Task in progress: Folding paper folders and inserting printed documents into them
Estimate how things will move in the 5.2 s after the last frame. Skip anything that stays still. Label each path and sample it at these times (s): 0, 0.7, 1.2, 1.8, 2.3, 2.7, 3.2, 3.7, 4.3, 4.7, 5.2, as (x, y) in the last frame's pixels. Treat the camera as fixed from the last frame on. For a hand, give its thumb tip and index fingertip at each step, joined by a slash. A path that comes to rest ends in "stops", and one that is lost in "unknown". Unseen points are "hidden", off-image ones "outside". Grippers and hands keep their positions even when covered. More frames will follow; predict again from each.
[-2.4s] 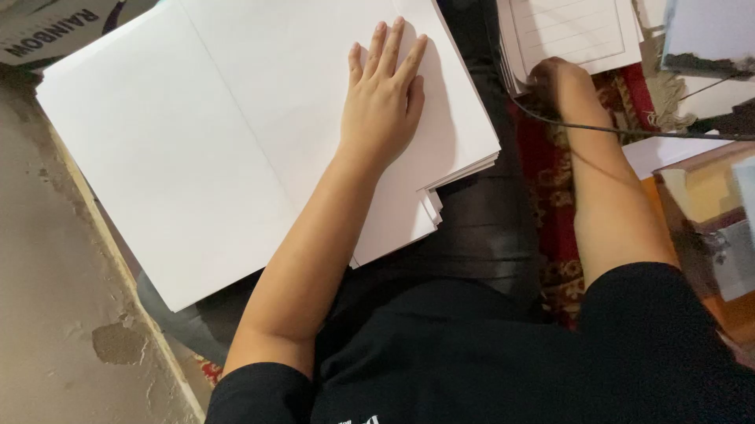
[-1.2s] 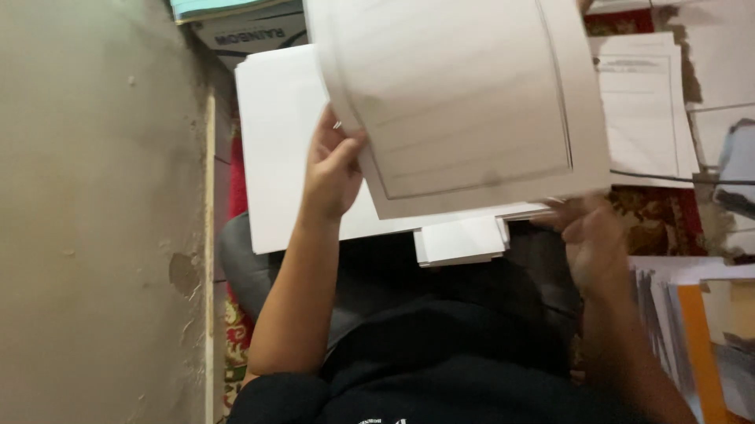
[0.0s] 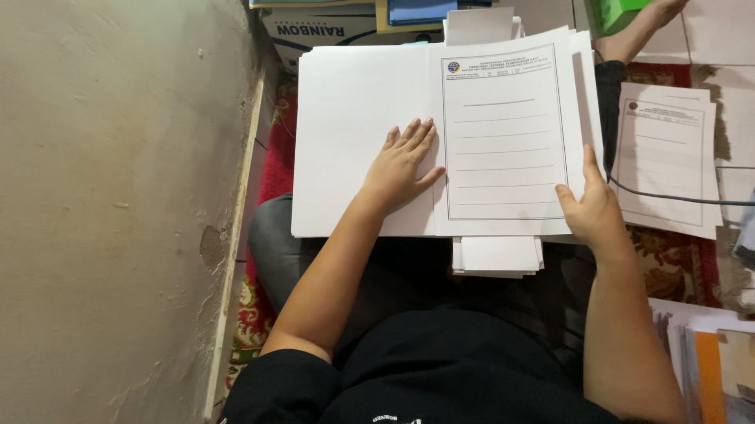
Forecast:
white paper folder with printed cover: (505, 135) (489, 132) (449, 141) (448, 134) (453, 137) (447, 143) (443, 135) (450, 138) stops
left hand: (443, 170)/(433, 128) (425, 168)/(430, 135) (380, 144)/(370, 97) (417, 137)/(414, 104) (416, 129)/(405, 99) (416, 130)/(402, 101) (443, 145)/(444, 110) (438, 141)/(436, 105) (442, 84)/(432, 55) (447, 104)/(436, 72) (445, 171)/(451, 136)
right hand: (561, 185)/(590, 146) (449, 181)/(450, 150) (432, 215)/(431, 165) (420, 129)/(428, 91) (422, 126)/(433, 88) (517, 175)/(556, 146) (534, 66)/(554, 36) (540, 153)/(556, 119) (539, 154)/(556, 119) (535, 152)/(556, 117) (517, 208)/(533, 145)

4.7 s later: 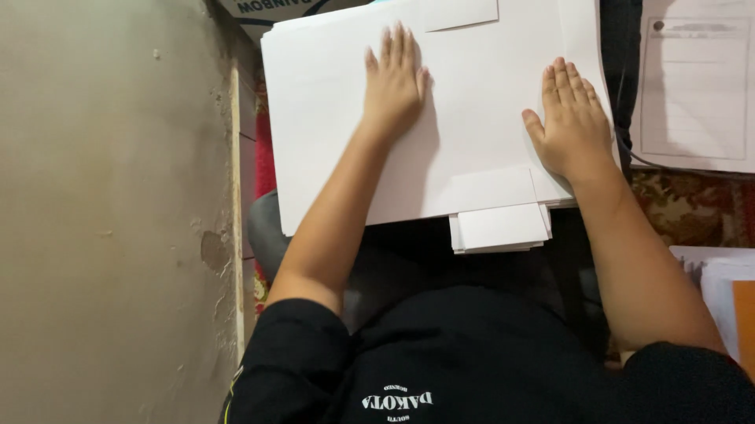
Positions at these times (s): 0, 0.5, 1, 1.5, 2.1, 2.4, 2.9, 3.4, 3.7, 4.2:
left hand: (425, 68)/(408, 32) (427, 147)/(430, 107) (427, 145)/(430, 106) (426, 146)/(429, 108) (426, 146)/(431, 108) (417, 140)/(410, 102) (419, 142)/(412, 101) (416, 143)/(408, 105) stops
right hand: (526, 111)/(550, 66) (512, 178)/(526, 102) (504, 180)/(512, 170) (524, 167)/(518, 208) (445, 189)/(462, 147) (468, 165)/(498, 122) (423, 187)/(456, 141) (450, 67)/(484, 26) (430, 42)/outside (451, 22)/outside

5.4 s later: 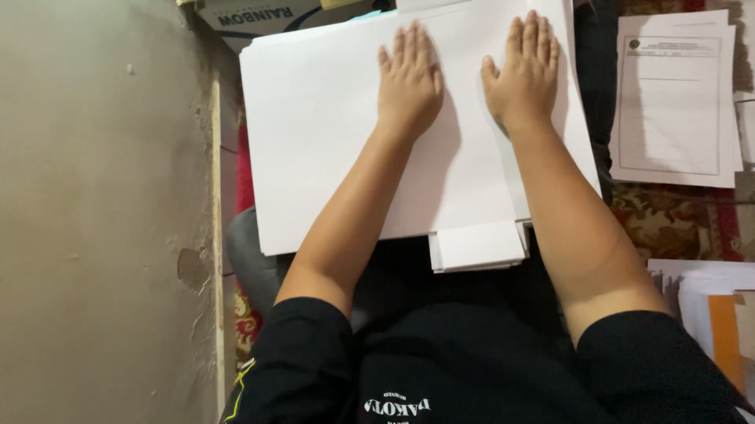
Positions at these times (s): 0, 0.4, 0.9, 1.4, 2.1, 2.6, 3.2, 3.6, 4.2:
left hand: (437, 69)/(422, 27) (399, 94)/(385, 60) (396, 91)/(380, 56) (397, 92)/(387, 57) (401, 92)/(388, 55) (421, 144)/(411, 103) (419, 37)/(389, 1) (408, 90)/(397, 52) (401, 95)/(393, 60)
right hand: (488, 58)/(519, 16) (419, 94)/(424, 43) (409, 36)/outside (501, 137)/(525, 90) (493, 8)/outside (493, 89)/(520, 46) (494, 85)/(519, 42) (468, 88)/(493, 45) (499, 183)/(514, 132)

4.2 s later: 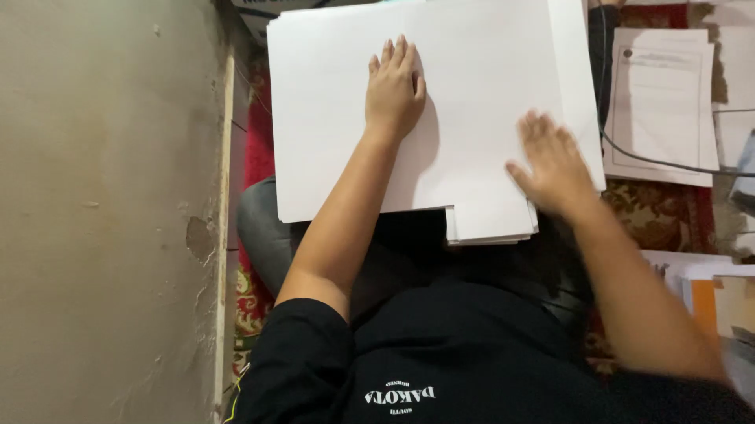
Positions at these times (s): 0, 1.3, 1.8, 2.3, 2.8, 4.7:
white paper folder with printed cover: (431, 104) (432, 105) (430, 105) (432, 109) (434, 115) (340, 106)
white paper folder with printed cover: (658, 108) (658, 108) (658, 108) (658, 108) (658, 108) (721, 93)
left hand: (418, 78)/(412, 44) (443, 126)/(425, 86) (430, 58)/(429, 28) (507, 140)/(507, 101) (544, 118)/(548, 84) (535, 128)/(560, 101)
right hand: (508, 164)/(523, 118) (511, 94)/(542, 57) (510, 91)/(540, 54) (514, 87)/(540, 51) (528, 196)/(547, 160) outside

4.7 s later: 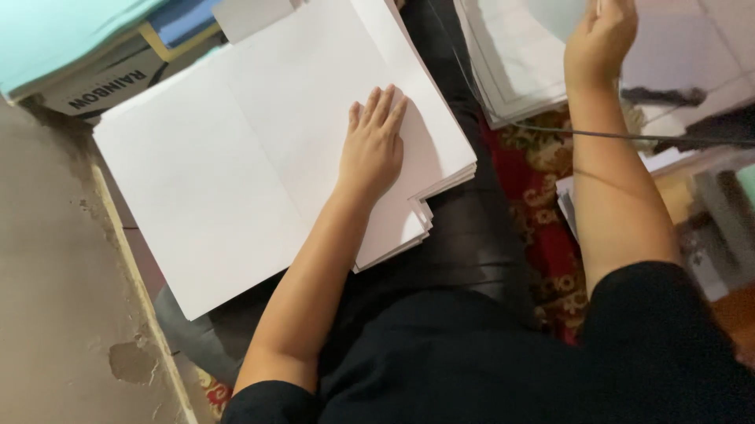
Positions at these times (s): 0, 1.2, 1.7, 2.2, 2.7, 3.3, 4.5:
white paper folder with printed cover: (560, 18) (222, 135) (266, 112) (305, 134) (304, 145) (303, 142) (328, 169)
left hand: (392, 132)/(404, 96) (213, 154)/(164, 146) (238, 159)/(191, 125) (276, 179)/(257, 143) (285, 187)/(271, 151) (287, 188)/(273, 153) (282, 179)/(270, 148)
right hand: (592, 7)/outside (573, 242)/(567, 226) (415, 143)/(418, 105) (418, 148)/(418, 100) (414, 152)/(424, 104) (417, 149)/(413, 101) (401, 154)/(411, 105)

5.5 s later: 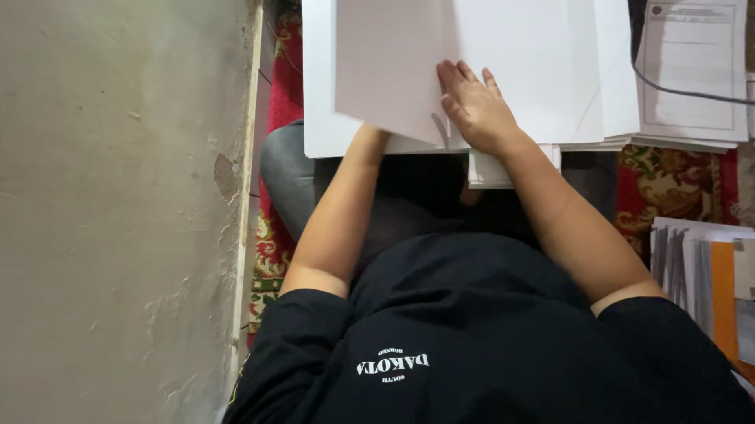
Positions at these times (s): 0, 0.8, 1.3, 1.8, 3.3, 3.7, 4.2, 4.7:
white paper folder with printed cover: (454, 65) (466, 51) (462, 53) (468, 63) (467, 66) (470, 56) (459, 58) (458, 48)
left hand: (433, 74)/(439, 39) (437, 75)/(428, 39) (427, 81)/(418, 43) (474, 104)/(471, 67) outside (478, 94)/(468, 58) (471, 93)/(459, 57) (470, 91)/(455, 52)
right hand: (444, 95)/(439, 64) (440, 100)/(439, 63) (418, 17)/outside (495, 90)/(522, 45) (497, 97)/(519, 52) (494, 97)/(517, 55) (553, 66)/(588, 28) unknown

